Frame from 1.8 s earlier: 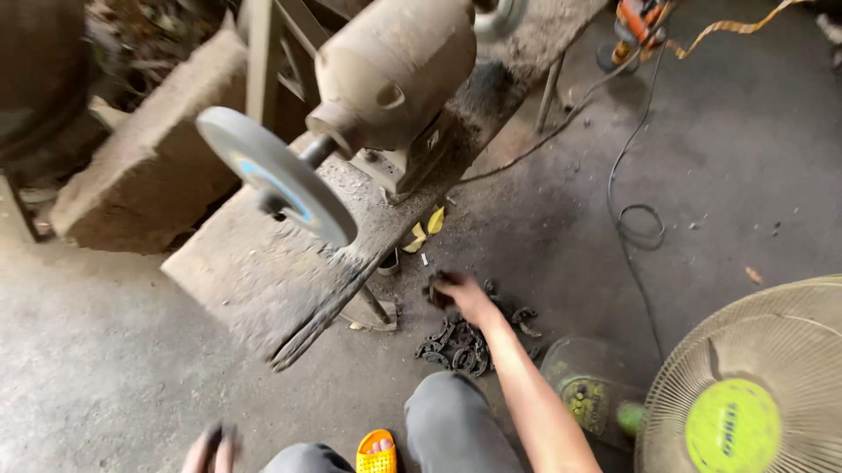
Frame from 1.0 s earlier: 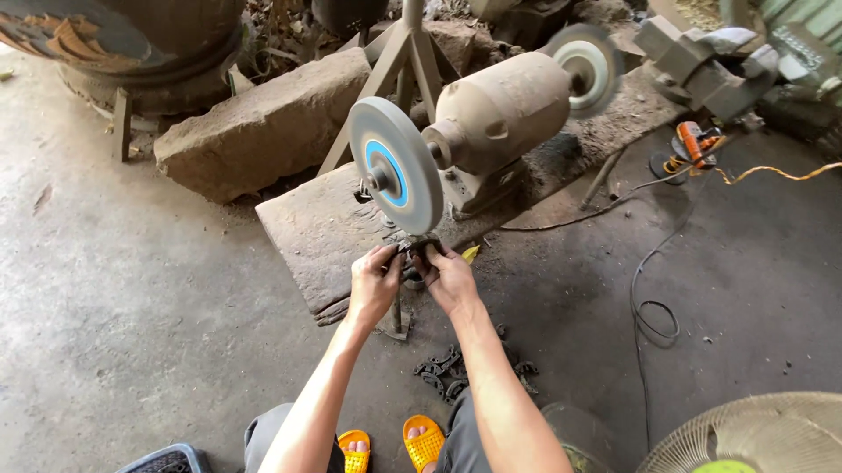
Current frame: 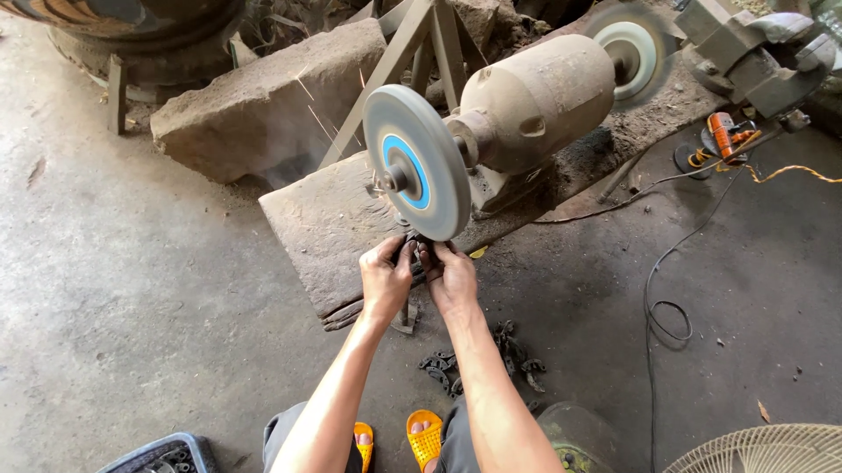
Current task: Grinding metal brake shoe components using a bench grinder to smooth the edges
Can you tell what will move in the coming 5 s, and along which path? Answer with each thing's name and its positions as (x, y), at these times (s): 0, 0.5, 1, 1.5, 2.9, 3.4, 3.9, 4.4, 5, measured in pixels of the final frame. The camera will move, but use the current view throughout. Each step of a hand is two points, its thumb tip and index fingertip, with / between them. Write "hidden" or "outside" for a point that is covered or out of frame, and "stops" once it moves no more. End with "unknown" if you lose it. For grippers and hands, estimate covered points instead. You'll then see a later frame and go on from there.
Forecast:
curved metal brake shoe: (417, 243) (419, 249) (422, 252) (408, 249) (401, 254) (414, 250) (414, 249) (392, 252) (393, 245)
left hand: (409, 243)/(414, 242) (413, 251)/(416, 246) (413, 254)/(417, 249) (401, 261)/(404, 253) (396, 266)/(398, 258) (410, 267)/(414, 258) (408, 261)/(411, 252) (380, 276)/(383, 265) (387, 260)/(388, 252)
right hand: (438, 237)/(438, 235) (440, 236)/(444, 234) (438, 235)/(440, 225) (429, 244)/(429, 241) (424, 248)/(426, 244) (430, 239)/(430, 238) (433, 241)/(432, 239) (405, 251)/(406, 248) (412, 244)/(410, 242)

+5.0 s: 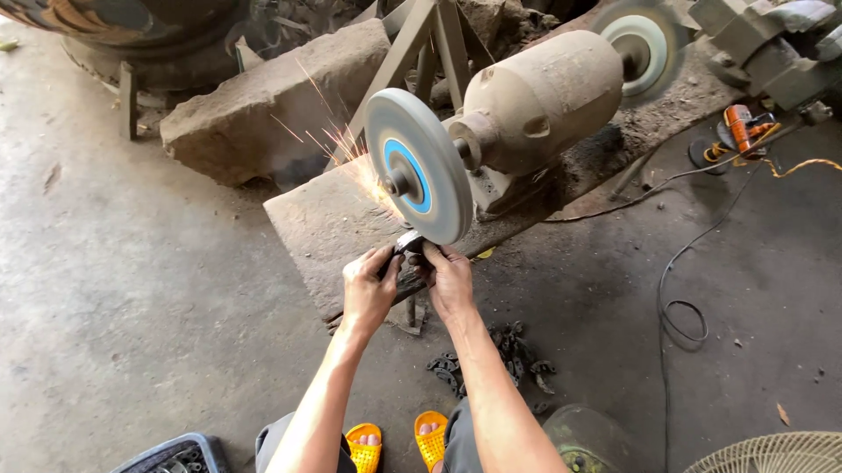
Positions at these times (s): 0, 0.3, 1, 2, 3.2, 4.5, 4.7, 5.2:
curved metal brake shoe: (407, 243) (410, 245) (403, 246) (394, 245) (404, 246) (441, 252) (434, 249) (430, 258)
left hand: (400, 259)/(401, 250) (393, 269)/(398, 259) (393, 268)/(398, 259) (381, 268)/(383, 259) (392, 267)/(395, 258) (439, 269)/(441, 259) (432, 278)/(433, 269) (425, 279)/(426, 269)
right hand: (425, 242)/(423, 240) (420, 247)/(418, 241) (422, 240)/(419, 238) (407, 246)/(405, 243) (420, 249)/(419, 245) (460, 231)/(458, 232) (444, 241)/(445, 241) (447, 245)/(448, 240)

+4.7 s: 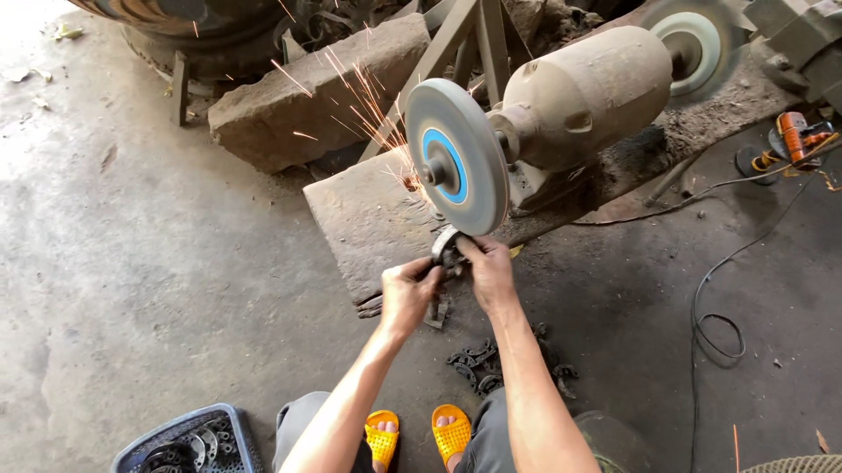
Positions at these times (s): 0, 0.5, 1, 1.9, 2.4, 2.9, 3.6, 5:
curved metal brake shoe: (445, 244) (441, 254) (424, 250) (439, 244) (454, 242) (440, 242) (450, 242) (437, 243)
left hand: (442, 273)/(444, 264) (435, 274)/(436, 264) (408, 279)/(411, 266) (422, 258)/(427, 249) (449, 249)/(450, 242) (429, 258)/(431, 248) (445, 256)/(446, 248) (421, 260)/(426, 256)
right hand: (455, 237)/(456, 237) (458, 241)/(458, 237) (432, 250)/(431, 245) (460, 245)/(459, 242) (477, 229)/(478, 230) (458, 241)/(458, 237) (469, 234)/(466, 237) (450, 241)/(451, 235)

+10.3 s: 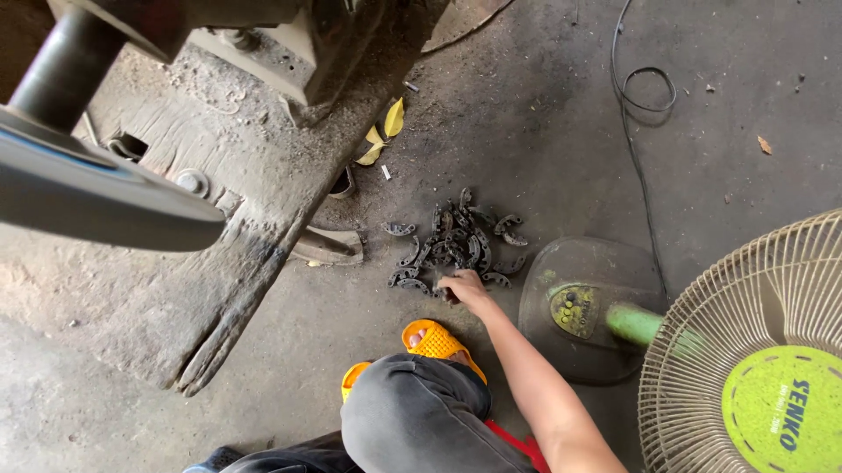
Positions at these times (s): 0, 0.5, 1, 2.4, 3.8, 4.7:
curved metal brake shoe: (447, 293) (444, 261) (405, 234) (194, 267) (191, 277) (208, 271)
right hand: (440, 283)/(442, 288) (436, 278)/(437, 272) (418, 232)/(403, 220) (237, 219)/(241, 216) (233, 224)/(239, 225) (225, 229)/(229, 232)

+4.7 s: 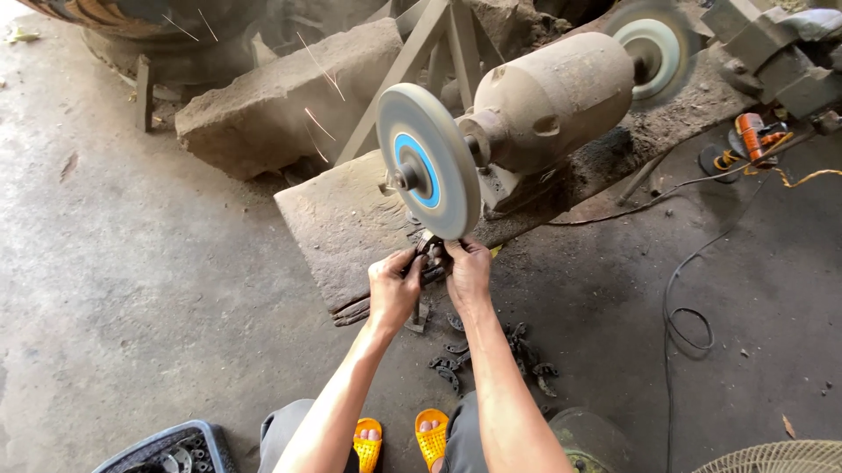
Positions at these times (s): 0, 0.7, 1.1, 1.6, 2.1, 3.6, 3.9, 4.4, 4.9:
curved metal brake shoe: (429, 243) (417, 241) (413, 242) (407, 237) (397, 239) (410, 236) (409, 234) (409, 237) (412, 241)
left hand: (422, 258)/(426, 252) (407, 263)/(409, 258) (404, 266)/(407, 259) (397, 262)/(397, 254) (378, 262)/(382, 251) (397, 259)/(400, 253) (395, 257)/(398, 250) (392, 259)/(394, 253) (401, 255)/(400, 244)
right hand: (444, 229)/(441, 232) (433, 232)/(429, 234) (429, 233)/(427, 236) (424, 225)/(419, 229) (413, 239)/(412, 238) (427, 233)/(426, 233) (425, 228)/(423, 229) (423, 235)/(421, 234) (433, 240)/(431, 237)

